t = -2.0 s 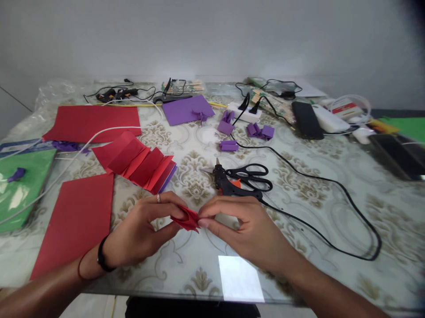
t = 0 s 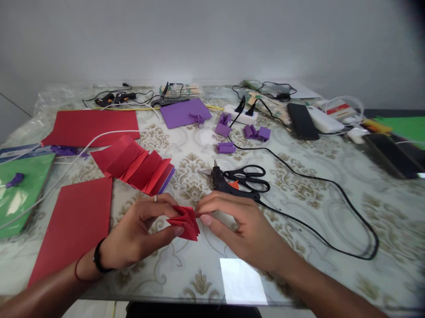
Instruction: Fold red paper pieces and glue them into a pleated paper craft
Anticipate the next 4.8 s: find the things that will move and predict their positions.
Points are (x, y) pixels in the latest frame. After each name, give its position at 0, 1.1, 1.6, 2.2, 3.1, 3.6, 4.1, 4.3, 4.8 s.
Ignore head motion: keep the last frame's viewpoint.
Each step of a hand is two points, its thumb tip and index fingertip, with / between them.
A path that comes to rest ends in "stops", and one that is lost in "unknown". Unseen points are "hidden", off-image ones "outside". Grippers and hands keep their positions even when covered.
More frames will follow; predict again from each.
small folded red paper piece: (187, 223) (187, 224) (186, 233) (188, 219) (191, 235) (193, 221) (187, 226) (184, 230) (184, 230)
left hand: (185, 229)/(190, 230) (188, 225)/(189, 225) (186, 223)/(188, 229) (185, 218)/(186, 225) (186, 236)/(182, 232) (186, 230)/(183, 221) (153, 187)/(161, 178) (149, 188)/(160, 173) (149, 195)/(159, 175)
right hand: (201, 216)/(196, 222) (193, 224)/(192, 232) (189, 227)/(188, 231) (195, 214)/(189, 223) (189, 232)/(191, 223) (190, 225)/(199, 229) (189, 225)/(181, 205) (222, 193)/(213, 182) (235, 195)/(225, 186)

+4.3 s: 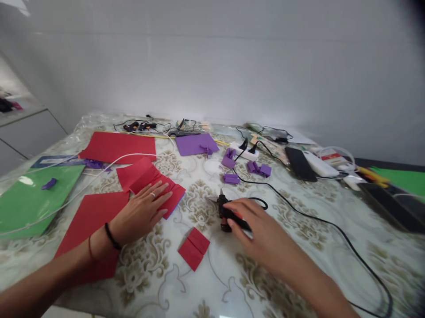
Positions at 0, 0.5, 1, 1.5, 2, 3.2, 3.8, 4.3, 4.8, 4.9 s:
red and purple pleated paper craft: (159, 194) (160, 195) (159, 211) (161, 211) (157, 212) (156, 217) (158, 209) (159, 212) (166, 204) (163, 202)
black hot glue gun with orange trigger: (230, 215) (232, 217) (233, 217) (225, 222) (201, 216) stops
left hand: (163, 206)/(174, 194) (160, 213)/(172, 195) (155, 224)/(170, 204) (161, 213)/(162, 215) (151, 199)/(157, 190) (138, 178)/(138, 175) (136, 179)/(136, 175) (147, 193)/(150, 190) (129, 181)/(146, 172) (136, 191)/(146, 168)
right hand: (229, 220)/(221, 209) (241, 225)/(232, 215) (242, 225)/(234, 220) (236, 227)/(225, 213) (180, 227)/(171, 226) (186, 232)/(179, 240) (195, 219)/(192, 231) (180, 233)/(174, 217) (185, 217)/(179, 194) (192, 209)/(183, 189)

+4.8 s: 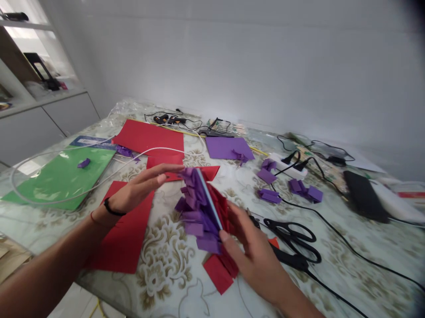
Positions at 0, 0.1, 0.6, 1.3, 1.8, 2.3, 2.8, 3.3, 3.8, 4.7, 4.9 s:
red and purple pleated paper craft: (203, 210) (201, 208) (190, 226) (188, 226) (191, 228) (189, 223) (186, 224) (208, 228) (187, 219) (198, 225) (198, 226)
black hot glue gun with orange trigger: (275, 251) (275, 251) (275, 251) (275, 251) (275, 251) (275, 251) (275, 251) (275, 251) (275, 251) (268, 245) (280, 242)
left hand: (169, 177)/(184, 169) (174, 190)/(186, 166) (181, 196)/(181, 189) (170, 185)/(172, 185) (164, 182)/(163, 183) (181, 195)/(183, 189) (193, 203)/(192, 181) (192, 199)/(180, 189) (165, 192)/(176, 193) (206, 241)/(216, 211) (209, 249)/(216, 214)
right hand: (220, 229)/(216, 201) (231, 223)/(222, 196) (216, 229)/(204, 216) (210, 231)/(202, 229) (224, 231)/(220, 241) (215, 232)/(203, 229) (215, 259)/(211, 234) (221, 265)/(225, 230) (181, 255)/(177, 244) (272, 254)/(258, 231) (281, 253)/(269, 236)

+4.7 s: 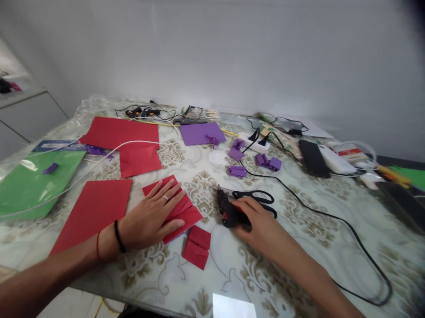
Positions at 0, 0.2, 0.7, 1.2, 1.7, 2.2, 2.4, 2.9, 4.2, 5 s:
small folded red paper piece: (197, 247) (197, 247) (197, 247) (197, 247) (198, 252) (203, 261) (205, 263) (205, 260) (188, 215) (188, 214)
black hot glue gun with orange trigger: (232, 213) (239, 208) (233, 207) (218, 205) stops
left hand: (180, 221)/(187, 193) (184, 228)/(189, 196) (182, 229)/(191, 197) (171, 212)/(184, 199) (173, 231)/(185, 199) (172, 216)/(181, 193) (171, 218)/(179, 198) (172, 219)/(182, 208) (170, 213)/(173, 209) (171, 210)/(173, 208)
right hand: (239, 221)/(228, 204) (243, 218)/(234, 206) (238, 211)/(231, 204) (237, 219)/(226, 213) (202, 258)/(195, 244) (210, 269)/(192, 246) (210, 274)/(192, 242) (212, 263)/(192, 243) (184, 230)/(179, 211) (184, 229)/(180, 209)

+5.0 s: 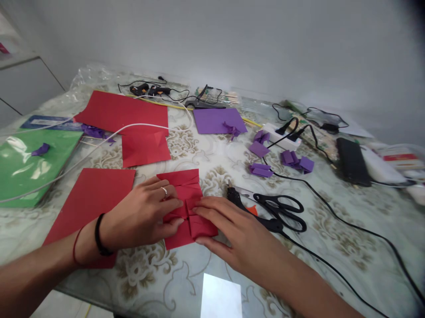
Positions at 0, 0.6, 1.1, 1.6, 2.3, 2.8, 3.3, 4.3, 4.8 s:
small folded red paper piece: (202, 219) (204, 219) (203, 221) (203, 223) (234, 250) (223, 228) (223, 228) (241, 219) (243, 253)
red and purple pleated paper craft: (183, 208) (183, 208) (184, 207) (185, 208) (187, 207) (185, 208) (185, 208) (178, 233) (179, 238)
left hand: (182, 213)/(183, 210) (180, 213)/(182, 212) (177, 216)/(187, 203) (181, 210)/(188, 203) (179, 210)/(186, 207) (177, 205)/(188, 202) (171, 187)/(179, 175) (173, 203)/(177, 192) (181, 211)/(199, 213)
right hand: (197, 237)/(192, 212) (201, 237)/(193, 215) (199, 236)/(192, 217) (210, 213)/(201, 214) (223, 215)/(204, 212) (206, 227)/(197, 201) (207, 227)/(198, 201) (218, 208)/(214, 203) (221, 237)/(222, 253)

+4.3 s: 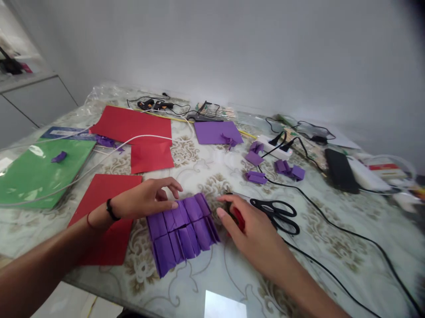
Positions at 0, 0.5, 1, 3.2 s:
small folded red paper piece: (238, 217) (238, 248) (256, 267) (250, 283)
red and purple pleated paper craft: (183, 232) (184, 237) (190, 239) (163, 250)
left hand: (178, 205)/(181, 196) (185, 212)/(202, 214) (183, 199)/(189, 206) unknown
right hand: (218, 210)/(214, 207) (221, 237)/(223, 251) (240, 259)/(245, 273) (207, 281)/(193, 235)

